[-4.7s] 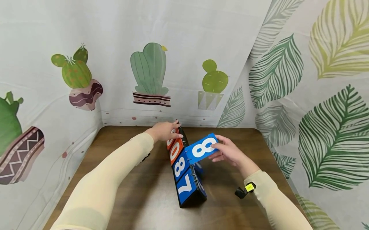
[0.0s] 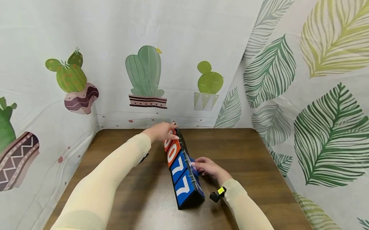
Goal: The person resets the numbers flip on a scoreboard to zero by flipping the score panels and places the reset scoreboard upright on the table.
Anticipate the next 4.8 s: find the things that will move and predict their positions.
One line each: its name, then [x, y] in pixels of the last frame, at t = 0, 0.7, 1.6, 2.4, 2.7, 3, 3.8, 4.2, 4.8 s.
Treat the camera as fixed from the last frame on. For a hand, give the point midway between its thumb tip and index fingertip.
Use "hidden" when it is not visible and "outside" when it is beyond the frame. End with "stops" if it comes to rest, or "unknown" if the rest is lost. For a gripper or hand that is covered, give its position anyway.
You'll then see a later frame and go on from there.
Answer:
right hand: [189, 162] [194, 163] [194, 163] [196, 161] [201, 159] [205, 152] [192, 148] [187, 151] [175, 156]

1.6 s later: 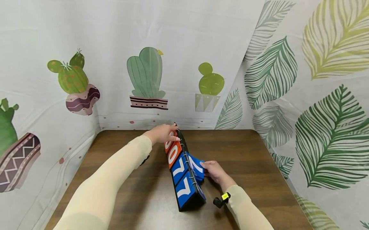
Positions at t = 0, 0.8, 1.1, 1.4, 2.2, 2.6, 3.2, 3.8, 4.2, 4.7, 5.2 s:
right hand: [195, 165] [197, 163] [202, 160] [206, 153] [193, 149] [188, 153] [176, 157] [171, 162] [172, 165] [175, 157] [174, 154]

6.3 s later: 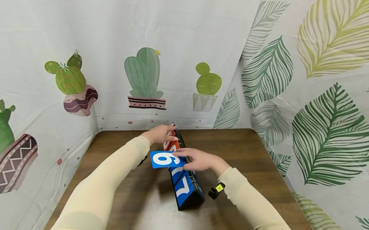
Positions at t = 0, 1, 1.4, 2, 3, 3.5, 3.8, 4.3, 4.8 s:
right hand: [173, 160] [175, 163] [176, 166] [175, 161] [187, 162] [189, 163] [191, 163] [193, 164] [194, 165]

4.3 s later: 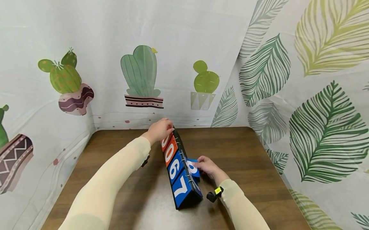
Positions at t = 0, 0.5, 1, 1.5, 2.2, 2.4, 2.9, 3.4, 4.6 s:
right hand: [190, 163] [192, 164] [191, 165] [191, 163] [193, 157] [193, 156] [198, 150] [201, 145] [179, 150]

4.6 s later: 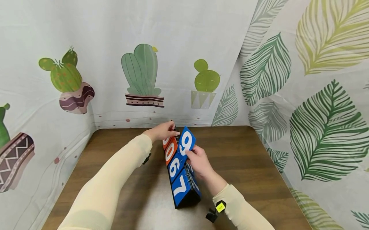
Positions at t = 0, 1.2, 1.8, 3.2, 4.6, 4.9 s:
right hand: [180, 148] [166, 159] [167, 159] [169, 155] [173, 161] [175, 164]

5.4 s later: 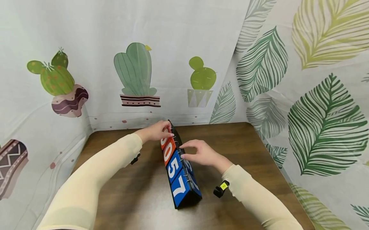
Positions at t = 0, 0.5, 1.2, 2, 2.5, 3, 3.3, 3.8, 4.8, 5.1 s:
right hand: [177, 153] [186, 156] [188, 160] [190, 162] [189, 162] [189, 162] [189, 161] [188, 160] [202, 144] [203, 142]

